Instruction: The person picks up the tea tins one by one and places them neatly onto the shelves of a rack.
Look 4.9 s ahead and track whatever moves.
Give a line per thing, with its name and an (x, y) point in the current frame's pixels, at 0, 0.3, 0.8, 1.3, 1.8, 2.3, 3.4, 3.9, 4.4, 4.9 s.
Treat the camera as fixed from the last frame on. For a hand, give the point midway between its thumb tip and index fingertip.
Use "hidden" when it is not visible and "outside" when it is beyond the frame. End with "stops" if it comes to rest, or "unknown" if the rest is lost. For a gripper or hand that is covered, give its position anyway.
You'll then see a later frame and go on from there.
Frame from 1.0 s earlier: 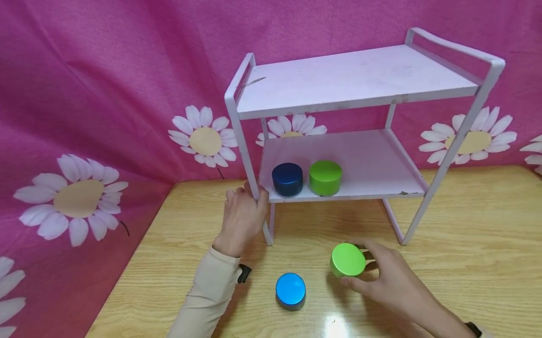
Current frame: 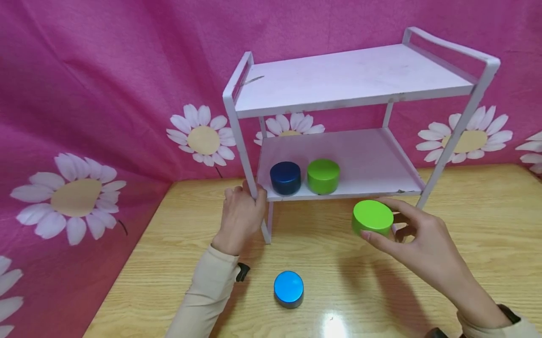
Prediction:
green round tea tin: (373, 219) (374, 204) (376, 187) (373, 177) (367, 172) (365, 173) stops
right hand: (367, 215) (369, 202) (370, 184) (367, 174) (363, 169) (361, 171) (361, 172) (363, 173) (370, 169) (373, 167)

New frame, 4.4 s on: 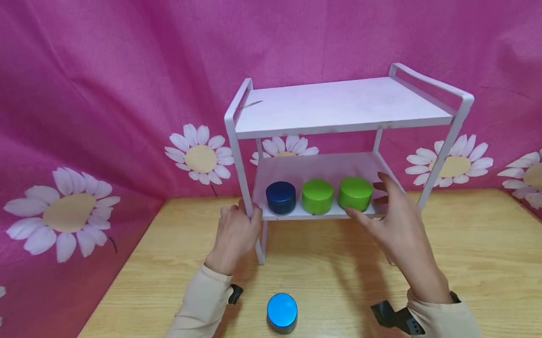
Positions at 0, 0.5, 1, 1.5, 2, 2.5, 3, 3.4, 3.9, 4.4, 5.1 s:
blue round tea tin: (282, 313) (282, 313) (282, 313) (282, 313) (282, 313) (280, 315) (280, 325) (283, 326) (283, 321) (299, 290) (320, 261)
right hand: (362, 190) (365, 188) (349, 207) (313, 257) (285, 304) (283, 314) (279, 320) (281, 323) (283, 317) (295, 288) (315, 256)

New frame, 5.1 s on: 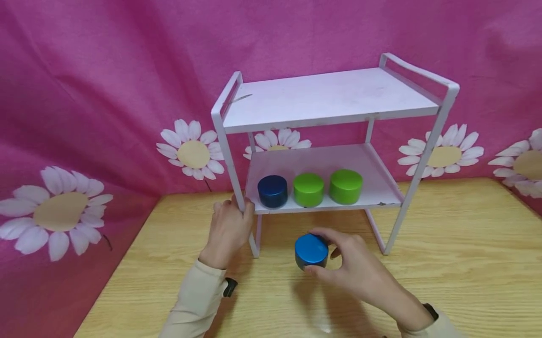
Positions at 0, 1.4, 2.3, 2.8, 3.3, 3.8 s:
blue round tea tin: (312, 253) (377, 204) (382, 193) (378, 187) stops
right hand: (307, 248) (370, 198) (376, 192) (375, 186) stops

